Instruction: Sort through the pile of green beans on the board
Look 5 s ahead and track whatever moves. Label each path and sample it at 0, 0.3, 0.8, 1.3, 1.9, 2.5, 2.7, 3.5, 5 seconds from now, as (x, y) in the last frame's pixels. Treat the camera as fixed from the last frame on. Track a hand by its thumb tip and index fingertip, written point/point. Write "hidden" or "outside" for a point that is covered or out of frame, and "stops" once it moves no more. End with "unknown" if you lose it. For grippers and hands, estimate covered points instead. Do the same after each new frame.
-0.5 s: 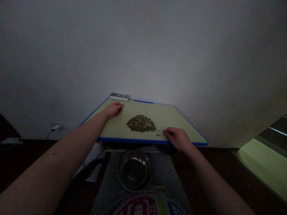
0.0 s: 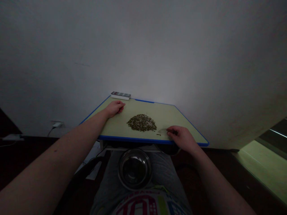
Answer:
small clear plastic scraper: (164, 131) (165, 132) (154, 134) (151, 137) (168, 124) (160, 131) (165, 129) (165, 122) (171, 122)
right hand: (170, 133)/(166, 131) (169, 134)/(167, 129) (158, 135)/(156, 130) (155, 138)/(151, 133) (173, 128)/(172, 127) (166, 136)/(161, 133) (170, 133)/(166, 131) (169, 126)/(166, 124) (176, 123)/(173, 122)

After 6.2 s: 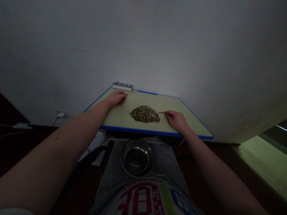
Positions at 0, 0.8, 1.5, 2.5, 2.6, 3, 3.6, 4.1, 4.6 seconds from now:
small clear plastic scraper: (163, 113) (163, 114) (165, 114) (166, 115) (165, 115) (164, 116) (165, 117) stops

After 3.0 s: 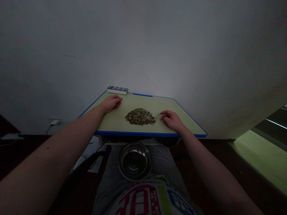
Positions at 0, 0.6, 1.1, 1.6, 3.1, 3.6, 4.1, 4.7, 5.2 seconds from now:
stainless steel bowl: (135, 162) (135, 162) (135, 162) (135, 162) (135, 162) (135, 162) (141, 163) (147, 164) (151, 159)
left hand: (123, 100)/(120, 101) (125, 101)/(122, 103) (126, 100)/(123, 102) (124, 98)/(121, 101) (124, 100)/(120, 103) (129, 123)/(125, 129) unknown

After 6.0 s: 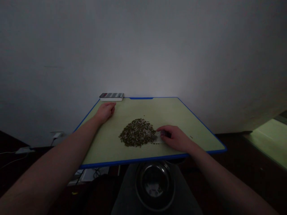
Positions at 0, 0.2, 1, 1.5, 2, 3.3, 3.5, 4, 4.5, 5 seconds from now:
small clear plastic scraper: (158, 137) (158, 138) (158, 142) (158, 149) (159, 153) (160, 148) (165, 139) (171, 127) (165, 136) (161, 144)
left hand: (117, 104)/(113, 110) (119, 105)/(115, 112) (121, 111)/(114, 115) stops
right hand: (164, 137)/(157, 132) (163, 138)/(156, 133) (165, 142)/(157, 136) (164, 146)/(156, 141) (166, 151)/(159, 146) (170, 161)/(159, 152) (174, 149)/(165, 142) (177, 133)/(171, 128) (173, 140)/(166, 137) (171, 151)/(163, 148)

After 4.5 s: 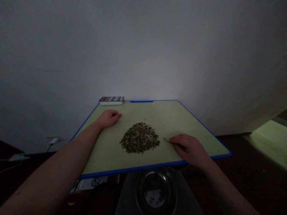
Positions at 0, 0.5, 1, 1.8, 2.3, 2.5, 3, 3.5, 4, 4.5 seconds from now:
small clear plastic scraper: (167, 140) (164, 149) (167, 147) (166, 143) (163, 144) (160, 143) (167, 136) (161, 138) (168, 128) (160, 138)
right hand: (176, 144)/(168, 141) (175, 157)/(166, 154) (175, 156)/(167, 151) (173, 150)/(166, 146) (171, 151)/(163, 147) (168, 151)/(160, 147) (173, 143)/(166, 139) (167, 144)/(159, 141) (172, 133)/(169, 132) (167, 143)/(160, 141)

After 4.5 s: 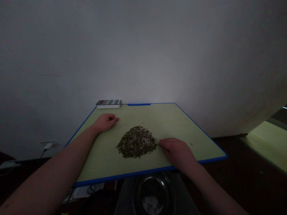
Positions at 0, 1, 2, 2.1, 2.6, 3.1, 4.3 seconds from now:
small clear plastic scraper: (158, 142) (162, 124) (144, 118) (144, 121) (155, 131) (151, 117) (164, 137)
right hand: (165, 147)/(157, 145) (167, 127)/(163, 126) (148, 119)/(143, 116) (149, 122)/(144, 119) (159, 133)/(156, 130) (155, 118)/(152, 115) (170, 138)/(163, 135)

